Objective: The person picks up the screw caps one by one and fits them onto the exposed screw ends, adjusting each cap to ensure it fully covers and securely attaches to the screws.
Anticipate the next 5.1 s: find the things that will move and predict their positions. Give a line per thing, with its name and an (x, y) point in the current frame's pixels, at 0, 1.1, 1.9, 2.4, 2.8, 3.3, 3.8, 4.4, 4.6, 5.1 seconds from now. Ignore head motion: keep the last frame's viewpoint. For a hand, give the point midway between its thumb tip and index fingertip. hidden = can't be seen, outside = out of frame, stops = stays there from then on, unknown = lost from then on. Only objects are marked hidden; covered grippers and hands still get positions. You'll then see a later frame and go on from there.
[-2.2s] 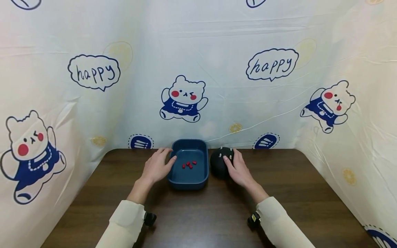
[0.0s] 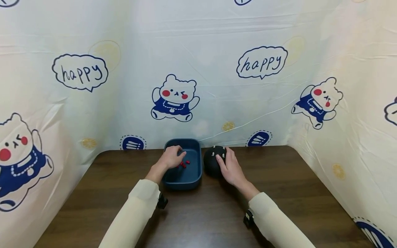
red screw cap: hidden hidden hidden hidden hidden (182, 163) (183, 161) (185, 158) (186, 158) (189, 155)
left hand: (178, 152) (175, 157) (172, 160) (172, 158) (173, 163) (175, 163) (176, 159) (178, 157) (179, 156) (183, 153)

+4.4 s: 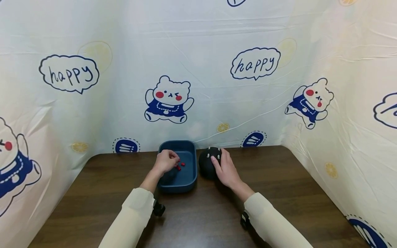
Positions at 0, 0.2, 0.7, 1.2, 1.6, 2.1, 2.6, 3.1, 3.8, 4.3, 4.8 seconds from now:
red screw cap: (180, 161) (180, 160) (184, 157) (186, 155) (190, 154) (194, 152) (196, 151) (199, 150) (204, 147) (209, 146) (212, 146)
left hand: (173, 159) (174, 158) (178, 155) (181, 153) (183, 152) (188, 150) (189, 150) (193, 149) (198, 146) (203, 145) (206, 144)

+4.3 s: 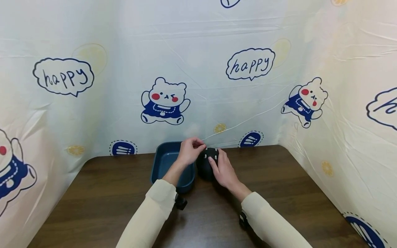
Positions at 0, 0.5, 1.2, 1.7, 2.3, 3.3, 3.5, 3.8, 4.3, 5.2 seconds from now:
red screw cap: (206, 147) (209, 146) (215, 147) stops
left hand: (200, 146) (203, 145) (209, 146) (210, 146) (211, 148) (211, 148) (209, 147) (202, 147) (192, 149) (175, 155)

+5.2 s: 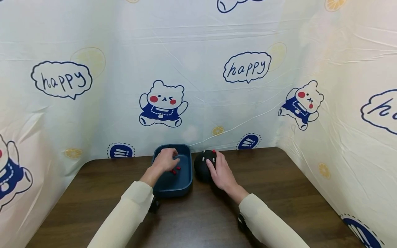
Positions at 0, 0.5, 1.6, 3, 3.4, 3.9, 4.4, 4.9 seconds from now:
red screw cap: (172, 170) hidden (173, 169) (173, 163) (175, 162) (179, 160) (182, 159) (184, 156)
left hand: (173, 158) (168, 166) (166, 169) (166, 163) (168, 161) (172, 158) (175, 156) (177, 154)

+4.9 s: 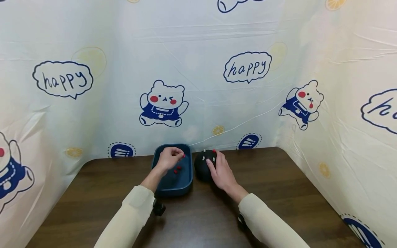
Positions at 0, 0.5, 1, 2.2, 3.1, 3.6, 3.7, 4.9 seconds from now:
red screw cap: (184, 156) (187, 154) (190, 153) (197, 152) (204, 152) (207, 152) (208, 153) (213, 154)
left hand: (177, 154) (180, 152) (183, 151) (191, 150) (198, 150) (200, 151) (201, 151) (206, 153)

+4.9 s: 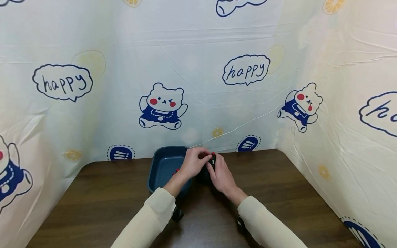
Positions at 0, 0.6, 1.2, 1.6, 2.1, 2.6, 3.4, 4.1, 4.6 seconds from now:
left hand: (206, 156) (207, 157) (207, 158) (208, 159) (208, 160) (208, 160) (199, 155) (190, 157) (186, 158)

